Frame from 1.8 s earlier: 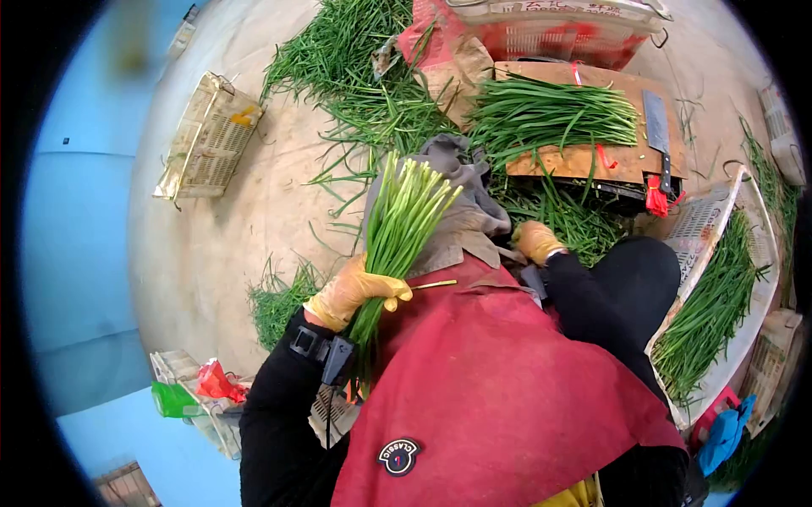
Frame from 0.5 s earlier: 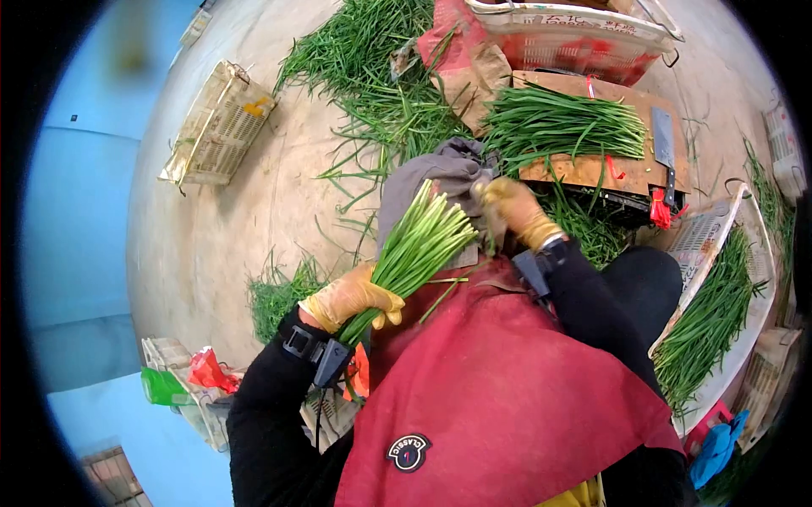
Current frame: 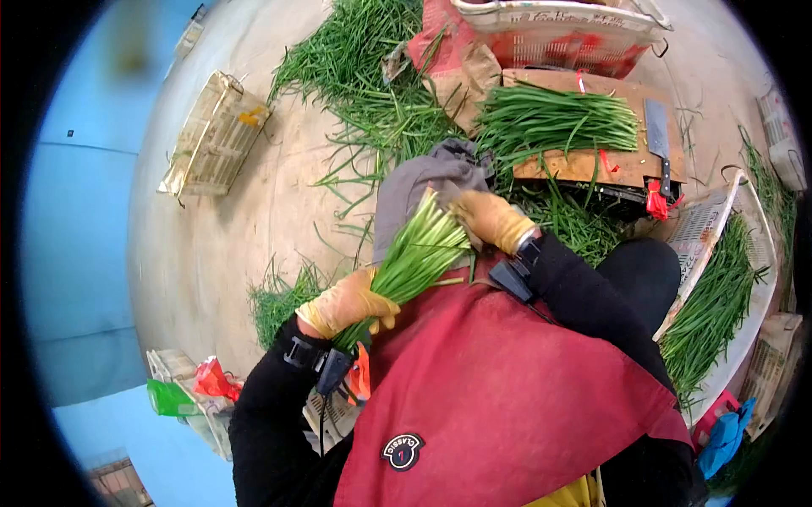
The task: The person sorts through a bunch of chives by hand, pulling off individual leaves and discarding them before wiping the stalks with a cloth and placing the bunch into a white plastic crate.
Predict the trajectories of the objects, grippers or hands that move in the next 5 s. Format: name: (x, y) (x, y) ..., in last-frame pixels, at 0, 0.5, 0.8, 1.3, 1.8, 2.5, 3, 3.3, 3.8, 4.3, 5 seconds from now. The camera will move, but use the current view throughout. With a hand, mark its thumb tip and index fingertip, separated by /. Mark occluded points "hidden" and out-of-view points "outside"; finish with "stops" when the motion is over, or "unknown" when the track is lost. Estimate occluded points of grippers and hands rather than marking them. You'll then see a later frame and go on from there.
trimmed chive bunch with pale stalks: (414, 260) (398, 278) (409, 263) (410, 276) (383, 238) (518, 237) (602, 178) (620, 101) (637, 129) (646, 133) (651, 136)
gray cloth: (434, 181) (438, 183) (435, 183) (433, 188) (466, 209) (499, 221) stops
left hand: (400, 311)/(401, 300) (399, 310)/(403, 302) (394, 317)/(398, 307) (397, 316)/(397, 303) (385, 315)/(401, 280) (489, 313)/(514, 258) (577, 207)/(592, 126) (586, 118)/(600, 73) (612, 148)/(632, 100) (615, 138)/(639, 92) (622, 145)/(636, 98)
right hand: (456, 215)/(454, 211) (415, 249)/(409, 242) (471, 200)/(473, 203) (430, 227)/(432, 224) (493, 221)/(486, 210) (557, 166)/(526, 132) (627, 144)/(622, 125) (732, 185)/(729, 170) (737, 321)/(735, 317) (669, 331)/(682, 355) (664, 331)/(681, 340)

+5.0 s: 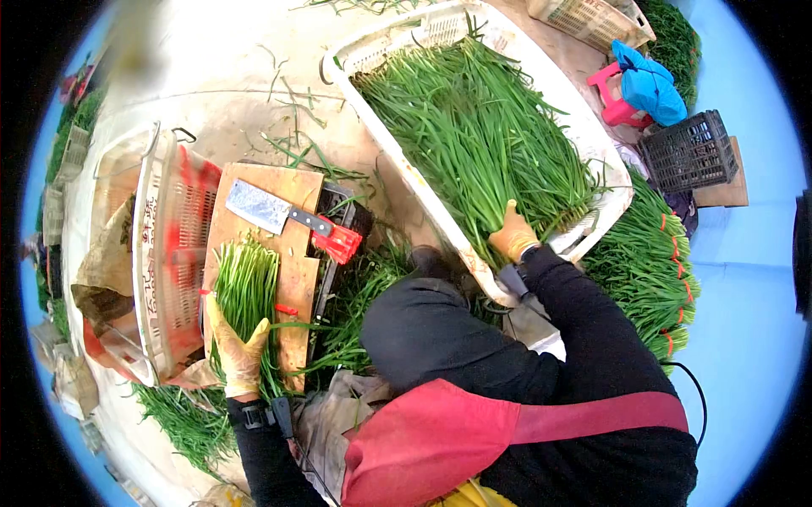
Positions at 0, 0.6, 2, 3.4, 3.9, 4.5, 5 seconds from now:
left hand: (262, 324)/(208, 297) (265, 352)/(209, 331) (247, 360)/(211, 344) stops
right hand: (497, 238)/(517, 201) (497, 219)/(521, 190) (505, 234)/(530, 209) (542, 213)/(551, 199) (542, 222)/(550, 213) (534, 228)/(543, 218) (531, 236)/(529, 231)

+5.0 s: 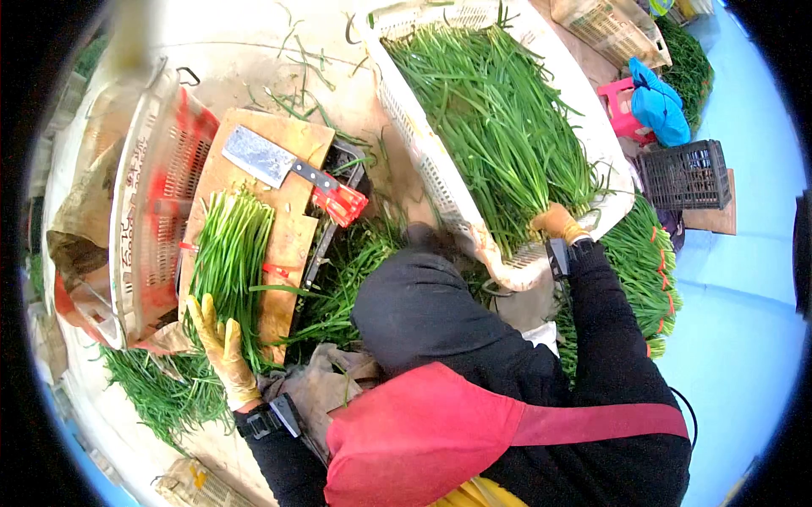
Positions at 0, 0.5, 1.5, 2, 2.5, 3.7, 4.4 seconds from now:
leafy chive bunch: (520, 165) (536, 126) (444, 168) (446, 179) (444, 203) (370, 217) (403, 222)
left hand: (232, 321)/(191, 299) (224, 350)/(186, 332) (449, 324)/(417, 315) (507, 425)/(489, 432) (444, 410)/(447, 376) (515, 293)/(492, 298) (446, 336)/(431, 316)
right hand: (532, 226)/(531, 221) (567, 220)/(575, 196) (525, 246)/(539, 209) (516, 247)/(534, 202) (516, 255)/(529, 211) (501, 264)/(495, 238) (497, 265)/(491, 235)

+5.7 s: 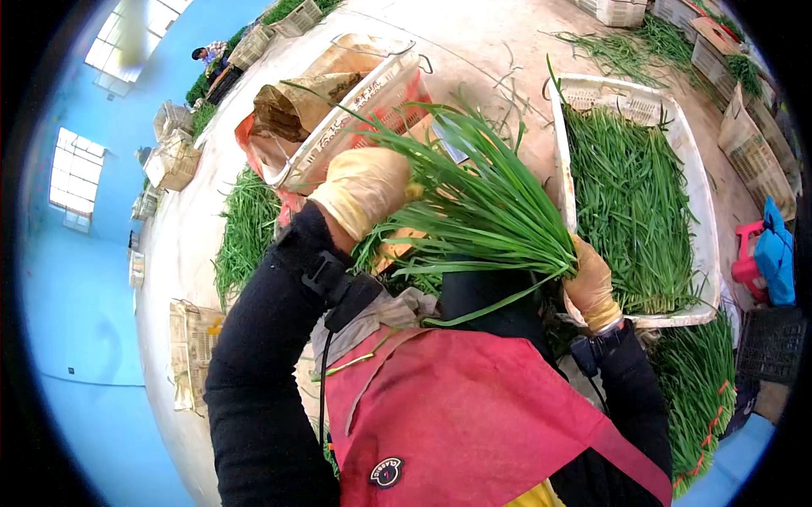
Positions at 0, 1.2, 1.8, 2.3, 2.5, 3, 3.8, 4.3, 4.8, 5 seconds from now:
leafy chive bunch: (495, 209) (508, 187) (523, 218) (542, 208) (554, 201) (575, 192) (567, 169) (564, 167) (542, 194) (533, 201)
single chive stalk: hidden hidden (467, 211) (396, 212) (402, 237) (369, 245) (220, 389) hidden hidden hidden
left hand: (420, 189)/(388, 189) (505, 249)/(502, 241) (447, 223)/(440, 217) (371, 222)/(377, 229) (360, 245)/(359, 246) (354, 281)/(369, 278) (187, 346)/(195, 330) (270, 439)/(239, 418) (334, 239)/(336, 198) (387, 149)/(404, 133)
right hand: (563, 264)/(568, 232) (561, 268)/(567, 233) (579, 274)/(587, 247) (585, 274)/(595, 246) (588, 272)/(596, 247) (598, 272)/(611, 245) (598, 247)/(600, 230) (587, 258)/(593, 242) (579, 281)/(587, 250) (575, 279)/(582, 251)

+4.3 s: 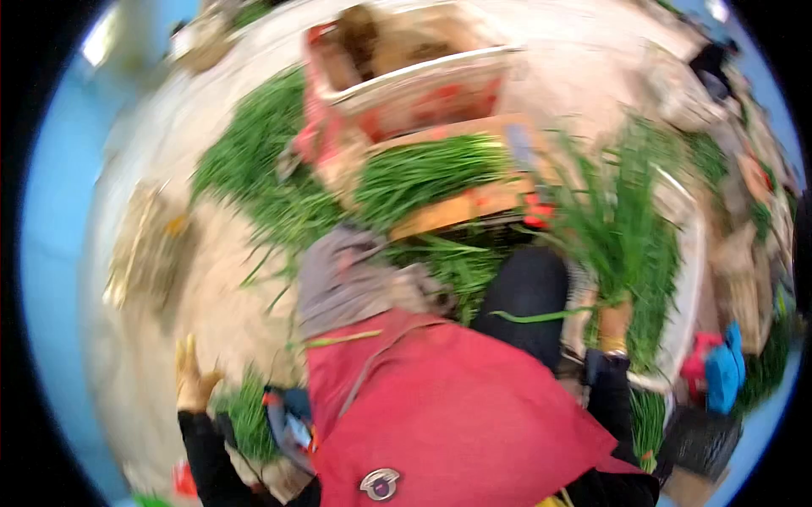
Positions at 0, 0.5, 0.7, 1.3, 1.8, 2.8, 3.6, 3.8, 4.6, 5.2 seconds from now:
leafy chive bunch: (615, 222) (599, 234) (591, 236) (574, 239) (558, 255) (531, 244) (538, 250) (539, 251) (553, 249) (628, 226)
few long chive leaves: hidden hidden hidden hidden hidden (487, 297) (448, 172) (485, 193) (383, 159) (217, 198)
left hand: (219, 373)/(190, 337) (538, 188)/(558, 156) (593, 147)/(594, 141) (625, 166)/(625, 169) (604, 234)/(601, 223) (548, 295)/(558, 289) (462, 202)/(445, 214) (503, 228)/(508, 217) (380, 169)/(409, 171) (212, 209)/(241, 206)
right hand: (603, 299)/(611, 289) (599, 314)/(614, 292) (598, 311)/(610, 291) (592, 308)/(604, 285) (593, 307)/(604, 282) (586, 305)/(587, 278) (592, 303)/(596, 278) (592, 301)/(594, 276) (593, 303)/(600, 284) (609, 302)/(610, 297)

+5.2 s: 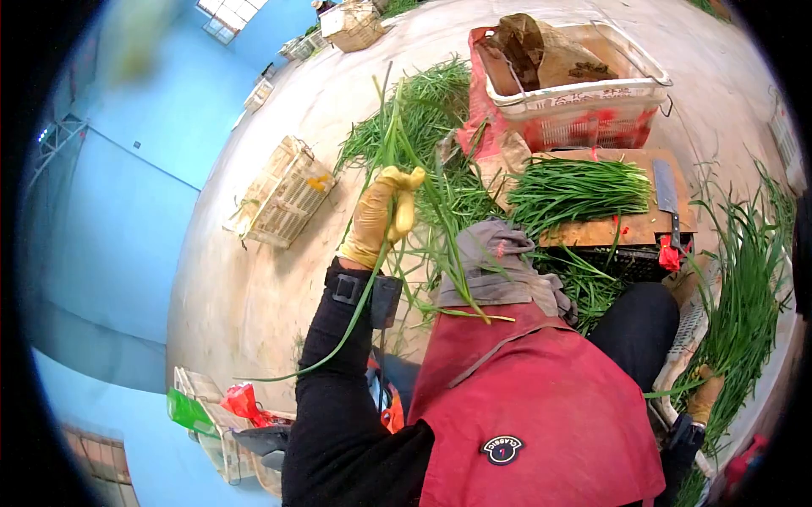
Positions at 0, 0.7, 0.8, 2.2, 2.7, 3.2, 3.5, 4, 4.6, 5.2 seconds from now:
leafy chive bunch: (742, 292) (749, 204) (749, 202) (462, 267) (536, 219) (577, 219) (576, 216) (579, 223) (516, 203) (467, 229)
few long chive leaves: (393, 165) (365, 208) (374, 203) (402, 351) (401, 299) (341, 217) (345, 196) hidden hidden hidden
left hand: (387, 172)/(415, 178) (391, 227)/(395, 230) (379, 222)/(384, 225) (459, 312)/(464, 303) (405, 295)/(410, 291) (352, 215)/(364, 212) (357, 191)/(373, 185) (376, 275)/(377, 271) (489, 298)/(518, 273) (438, 250)/(487, 208)
right hand: (706, 367)/(708, 362) (714, 313)/(710, 303) (710, 306)/(707, 291) (526, 311)/(524, 294) (576, 294)/(574, 271) (611, 310)/(617, 293) (608, 314)/(613, 298) (603, 316)/(609, 296) (564, 291)/(562, 257) (533, 307)/(539, 274)

